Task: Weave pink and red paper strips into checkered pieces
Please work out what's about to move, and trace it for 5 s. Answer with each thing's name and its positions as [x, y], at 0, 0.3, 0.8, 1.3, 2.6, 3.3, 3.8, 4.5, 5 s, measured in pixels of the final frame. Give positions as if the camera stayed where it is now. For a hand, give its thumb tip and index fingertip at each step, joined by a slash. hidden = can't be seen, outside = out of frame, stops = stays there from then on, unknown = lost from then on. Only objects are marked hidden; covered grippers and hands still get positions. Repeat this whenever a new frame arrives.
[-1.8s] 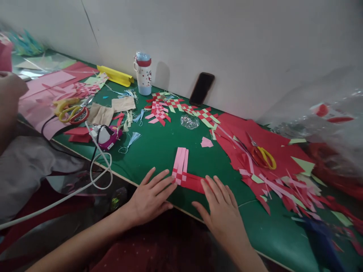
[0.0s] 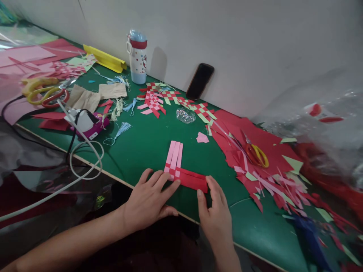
left hand: [181, 215]/[180, 183] [166, 184]/[166, 168] [164, 186]/[168, 173] [174, 183]/[179, 167] [174, 208]/[182, 177] [173, 204]/[179, 180] [177, 202]/[180, 181] [176, 179]/[179, 174] [170, 201]/[177, 178]
right hand: [200, 191]/[206, 177] [209, 202]/[212, 185] [192, 205]/[189, 191] [184, 150]/[182, 141] [182, 152]/[179, 143] stops

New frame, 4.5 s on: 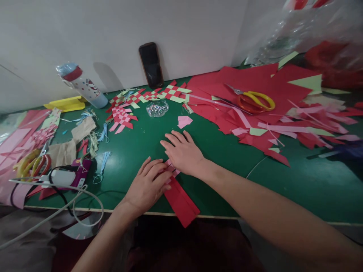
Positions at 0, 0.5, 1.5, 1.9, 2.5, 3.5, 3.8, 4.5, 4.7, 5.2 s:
pink and red woven paper strips: [172, 175] [173, 174] [165, 179] [166, 177] [164, 176] [158, 176] [160, 177] [168, 176] stops
left hand: [169, 182]/[172, 174] [171, 210]/[172, 181] [165, 217]/[165, 190] [164, 218]/[165, 191] [160, 213]/[160, 191] [150, 191]/[152, 175] [153, 192]/[155, 179] [180, 214]/[177, 180] stops
right hand: [167, 151]/[162, 142] [167, 150]/[162, 142] [178, 179]/[173, 169] [177, 187]/[173, 175] [181, 187]/[172, 174] [162, 196]/[158, 190] [176, 188]/[166, 177] [173, 158]/[171, 143] [172, 157]/[170, 142] [177, 188]/[173, 175]

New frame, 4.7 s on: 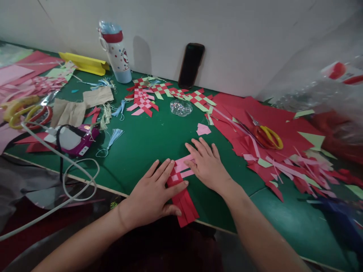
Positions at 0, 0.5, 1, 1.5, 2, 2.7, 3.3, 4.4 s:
left hand: [183, 215]/[188, 182] [182, 215]/[188, 181] [183, 216]/[188, 182] [161, 213]/[163, 181] [164, 212]/[166, 176] [166, 211]/[167, 178] [165, 212]/[168, 177] [165, 210]/[169, 176]
right hand: [186, 159]/[186, 144] [187, 190]/[183, 176] [189, 186]/[183, 174] [188, 185]/[185, 166] [180, 185]/[179, 167] [176, 179]/[174, 161] [180, 158]/[177, 157] [179, 158]/[180, 161]

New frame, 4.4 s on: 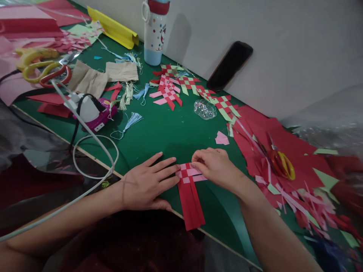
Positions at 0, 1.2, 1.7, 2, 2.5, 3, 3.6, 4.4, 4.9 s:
pink and red woven paper strips: [187, 177] [191, 179] [191, 179] [191, 178] [188, 177] [190, 174] [194, 171] stops
left hand: [173, 212]/[182, 178] [188, 189]/[194, 176] [187, 189]/[193, 176] [186, 189]/[192, 176] [185, 159]/[190, 154] [194, 162]/[191, 167] [193, 166]/[191, 163] [190, 159]/[185, 164] [189, 158]/[187, 162]
right hand: [194, 162]/[194, 166] [210, 162]/[204, 159] [210, 163]/[208, 167] [205, 162]/[205, 167] [209, 163]/[208, 168] [214, 163]/[212, 166] [219, 161]/[216, 165] stops

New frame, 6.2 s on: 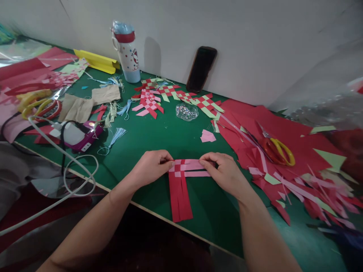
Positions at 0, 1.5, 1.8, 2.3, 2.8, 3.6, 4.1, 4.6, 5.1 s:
pink and red woven paper strips: [180, 172] [189, 186] [200, 199] [202, 198] [203, 199] stops
left hand: [172, 162]/[172, 166] [180, 228]/[182, 193] [194, 255]/[199, 212] [192, 248]/[201, 207] [200, 248]/[203, 207] [192, 241]/[201, 209] [192, 238]/[199, 210] [192, 238]/[199, 210] [200, 245]/[206, 207]
right hand: [201, 160]/[200, 164] [228, 203]/[223, 193] [227, 224]/[222, 209] [213, 217]/[208, 203] [220, 212]/[214, 197] [218, 221]/[212, 209] [216, 215]/[208, 204] [216, 212]/[210, 202] [221, 214]/[214, 202]

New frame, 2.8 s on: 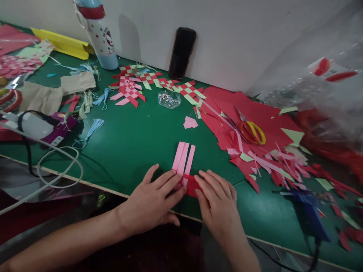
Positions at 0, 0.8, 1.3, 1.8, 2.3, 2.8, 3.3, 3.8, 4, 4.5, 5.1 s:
left hand: [182, 222]/[185, 187] [175, 218]/[183, 189] [174, 215]/[182, 190] [175, 215]/[182, 190] [182, 219]/[188, 186] [192, 197]/[195, 174] [184, 211]/[189, 185] [183, 218]/[188, 188] [184, 219]/[188, 188] [183, 217]/[189, 188] [183, 215]/[188, 188]
right hand: [200, 189]/[195, 177] [198, 197]/[193, 188] [196, 192]/[190, 183] [197, 189]/[192, 181] [201, 191]/[195, 181] [201, 192]/[196, 181] [202, 192]/[196, 181] [209, 193]/[205, 183] [201, 208]/[196, 196] [198, 172]/[192, 163] [192, 158]/[190, 158]

